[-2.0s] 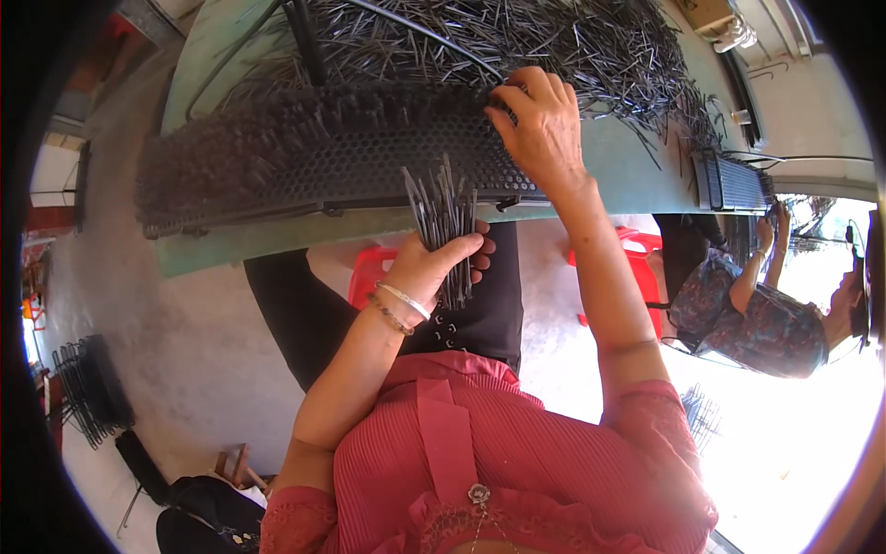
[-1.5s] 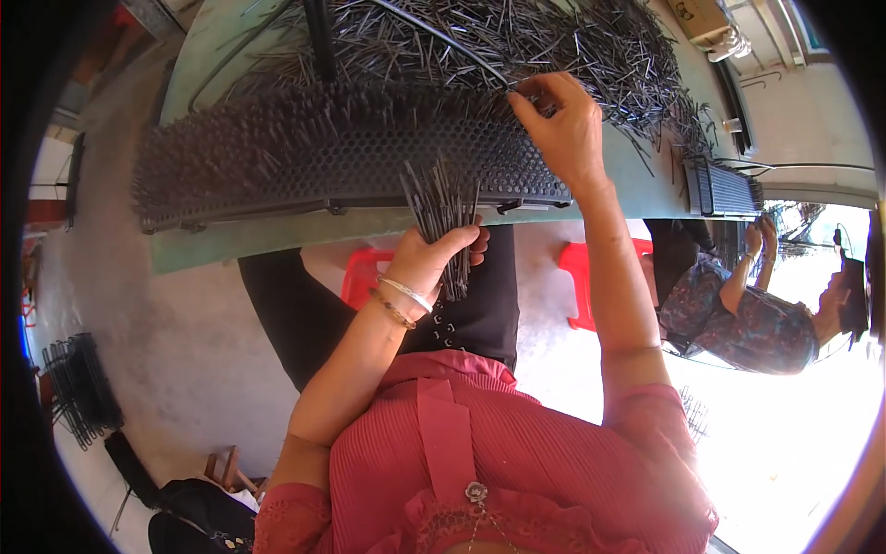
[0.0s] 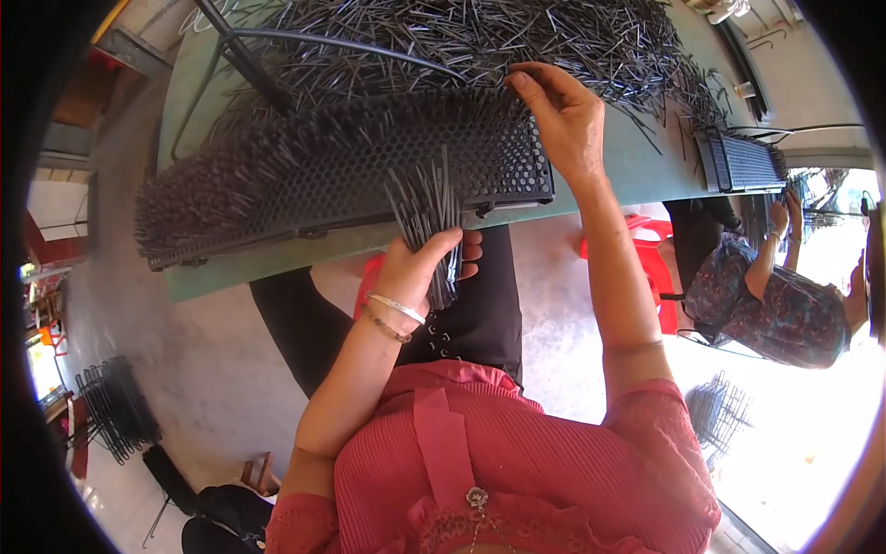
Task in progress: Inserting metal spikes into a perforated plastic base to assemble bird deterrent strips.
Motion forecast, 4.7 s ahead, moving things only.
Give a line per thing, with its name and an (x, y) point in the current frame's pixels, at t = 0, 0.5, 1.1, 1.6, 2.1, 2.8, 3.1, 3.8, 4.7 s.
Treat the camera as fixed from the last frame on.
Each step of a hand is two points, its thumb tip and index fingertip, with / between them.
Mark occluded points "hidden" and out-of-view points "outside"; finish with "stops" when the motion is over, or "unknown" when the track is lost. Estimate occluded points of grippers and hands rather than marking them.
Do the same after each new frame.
bundle of dark metal spikes: (431, 224) (431, 231) (448, 237) (452, 229) (449, 229) (448, 233) (450, 227) (450, 249) (440, 249)
left hand: (457, 231)/(466, 227) (458, 237)/(462, 233) (476, 252)/(481, 251) (478, 238)/(485, 239) (472, 240)/(477, 237) (470, 243)/(476, 243) (473, 240)/(480, 237) (477, 258)/(484, 257) (466, 259)/(473, 252)
right hand: (519, 80)/(517, 70) (501, 96)/(503, 82) (467, 166)/(469, 170) (556, 78)/(550, 76) (534, 88)/(541, 82) (517, 99)/(520, 90) (499, 140)/(497, 139) (517, 119)/(506, 119) (414, 93)/(415, 76)

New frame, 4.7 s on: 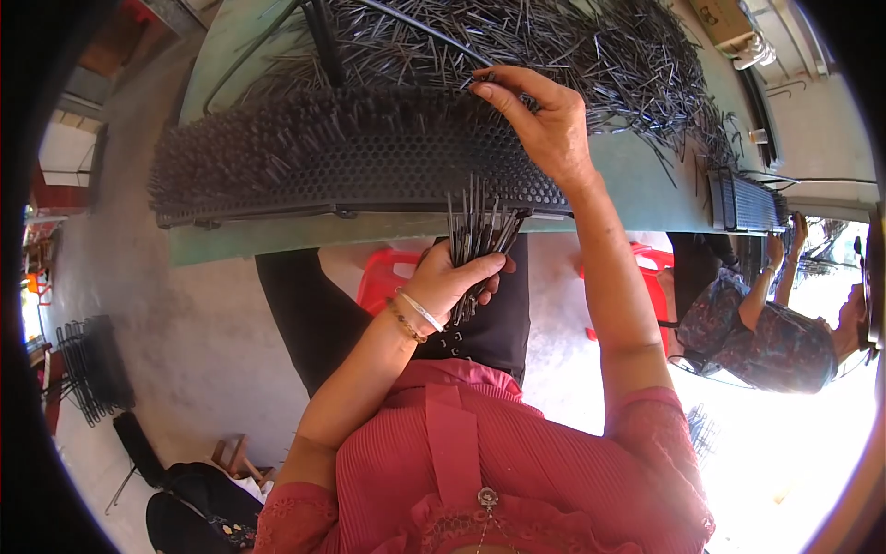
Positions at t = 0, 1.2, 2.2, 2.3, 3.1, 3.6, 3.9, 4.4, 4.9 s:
bundle of dark metal spikes: (475, 247) (471, 244) (457, 237) (453, 231) (456, 234) (454, 235) (453, 235) (458, 234) (459, 232)
left hand: (500, 259)/(506, 254) (497, 256)/(503, 254) (486, 248)/(493, 238) (484, 241)/(492, 227) (484, 234)/(491, 227) (481, 235)/(487, 223) (481, 237)/(485, 225) (480, 236)/(490, 222) (481, 229)/(494, 220)
right hand: (483, 92)/(485, 76) (496, 90)/(493, 77) (503, 132)/(507, 123) (486, 186)/(487, 185) (528, 92)/(532, 88) (504, 99)/(512, 91) (500, 105)/(507, 92) (502, 107)/(507, 90) (488, 199)/(490, 198)

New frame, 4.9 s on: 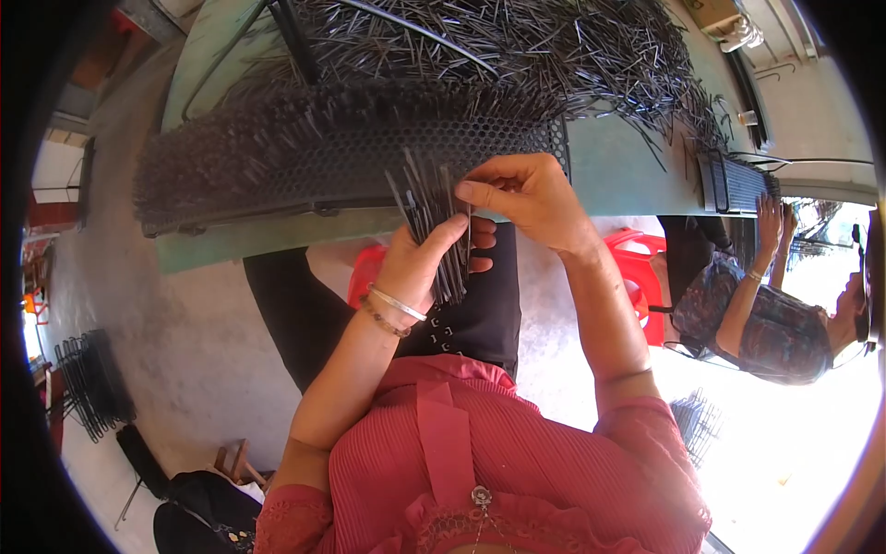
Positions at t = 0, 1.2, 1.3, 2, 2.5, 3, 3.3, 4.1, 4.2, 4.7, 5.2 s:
bundle of dark metal spikes: (439, 224) (440, 226) (440, 226) (448, 225) (446, 232) (445, 231) (445, 231) (453, 235) (453, 234) (447, 231) (473, 243)
right hand: (466, 189)/(469, 188) (483, 104)/(491, 93) (482, 110)/(493, 98) (546, 102)/(546, 89) (527, 89)/(527, 73) (517, 88)/(522, 74) (507, 100)/(511, 83) (515, 98)/(517, 81) (525, 93)/(529, 76) (509, 119)/(513, 98) (501, 177)/(494, 178)

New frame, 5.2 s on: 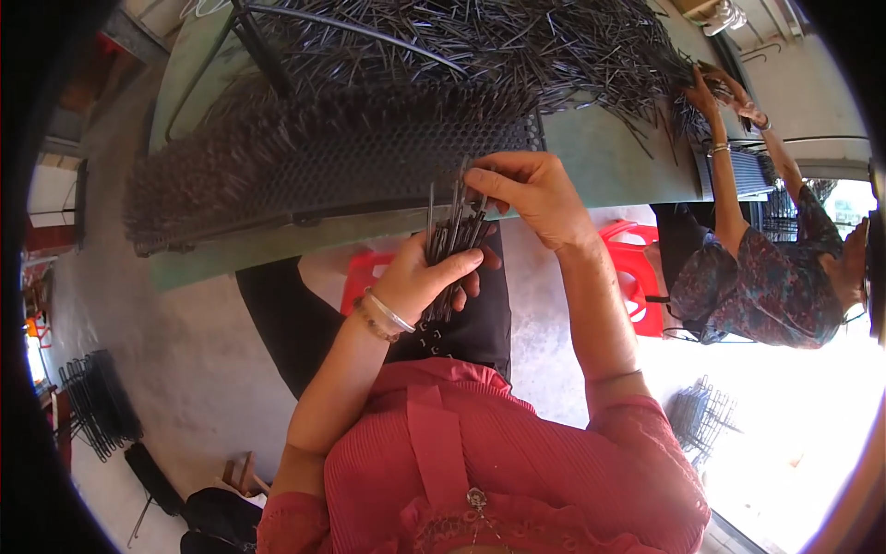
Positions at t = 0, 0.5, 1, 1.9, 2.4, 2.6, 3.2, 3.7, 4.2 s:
bundle of dark metal spikes: (450, 244) (450, 224) (446, 230) (443, 232) (444, 232) (442, 231) (439, 229) (438, 229) (453, 236)
left hand: (479, 253)/(488, 236) (473, 224)/(482, 220) (468, 229)/(477, 229) (466, 233)/(475, 223) (468, 238)/(476, 227) (468, 236)/(477, 226) (458, 229)/(466, 230) (456, 223)/(468, 227) (472, 234)/(480, 235)
right hand: (473, 176)/(467, 177) (542, 84)/(534, 79) (539, 75)/(537, 72) (513, 100)/(513, 86) (505, 94)/(509, 80) (501, 97)/(506, 84) (500, 105)/(510, 94) (511, 95)/(521, 90) (471, 159)/(470, 154)

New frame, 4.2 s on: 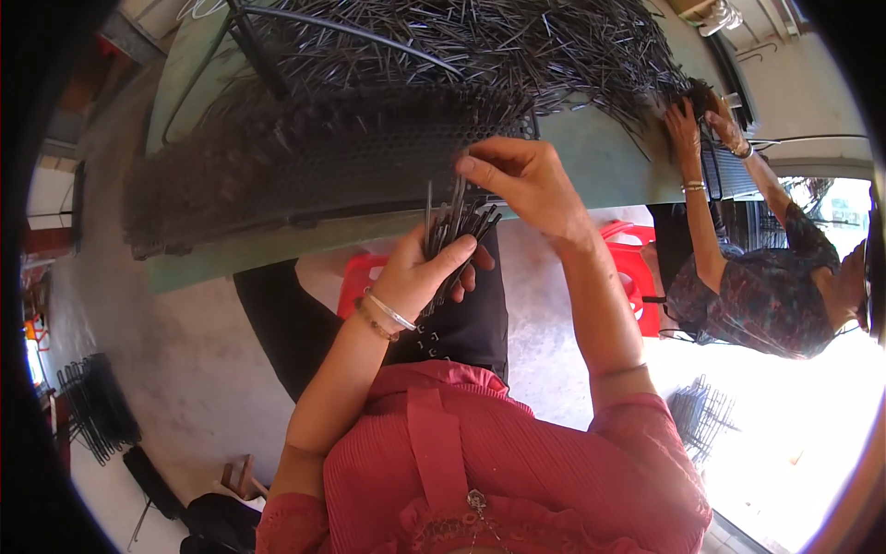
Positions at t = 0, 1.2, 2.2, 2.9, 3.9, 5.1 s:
bundle of dark metal spikes: (450, 240) (471, 229) (460, 231) (456, 239) (451, 229) (448, 234)
left hand: (469, 238)/(477, 238) (495, 244)/(502, 243) (486, 232)/(491, 224) (486, 231)/(494, 226) (474, 226)/(481, 223) (471, 231)/(478, 228)
right hand: (468, 162)/(467, 157) (488, 164)/(479, 162) (545, 91)/(547, 80) (496, 179)/(488, 178) (561, 89)/(557, 79) (526, 113)/(527, 99)

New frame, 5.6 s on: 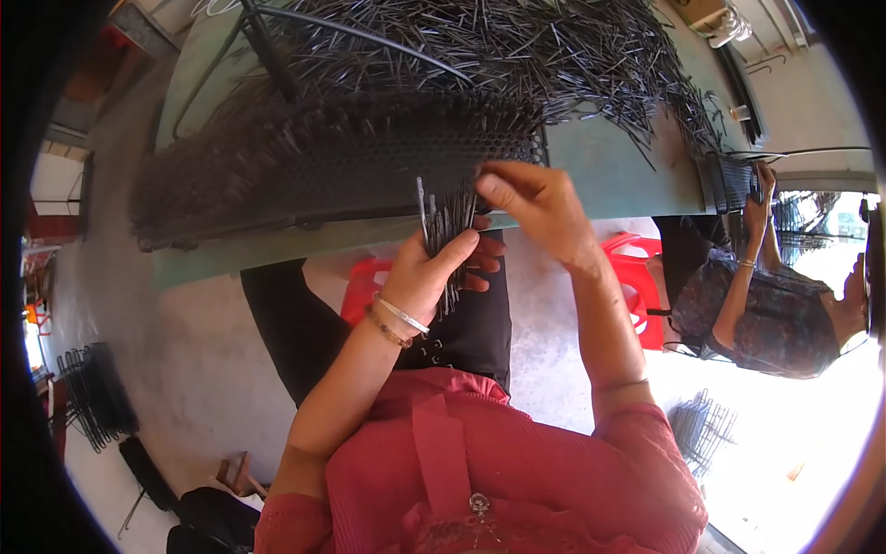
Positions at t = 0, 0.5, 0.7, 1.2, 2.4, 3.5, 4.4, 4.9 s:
bundle of dark metal spikes: (447, 238) (397, 250) (388, 244) (396, 249) hidden (403, 250) (406, 247) (401, 242)
left hand: (470, 233)/(485, 228) (423, 235)/(441, 229) (409, 227)/(430, 224) (416, 237)/(433, 237) unknown
right hand: (488, 182)/(481, 174) (439, 169)/(436, 182) (429, 162)/(423, 168) (430, 153)/(425, 150) (438, 93)/(438, 75) (412, 128)/(409, 108) (429, 109)/(427, 94) (433, 113)/(435, 100)

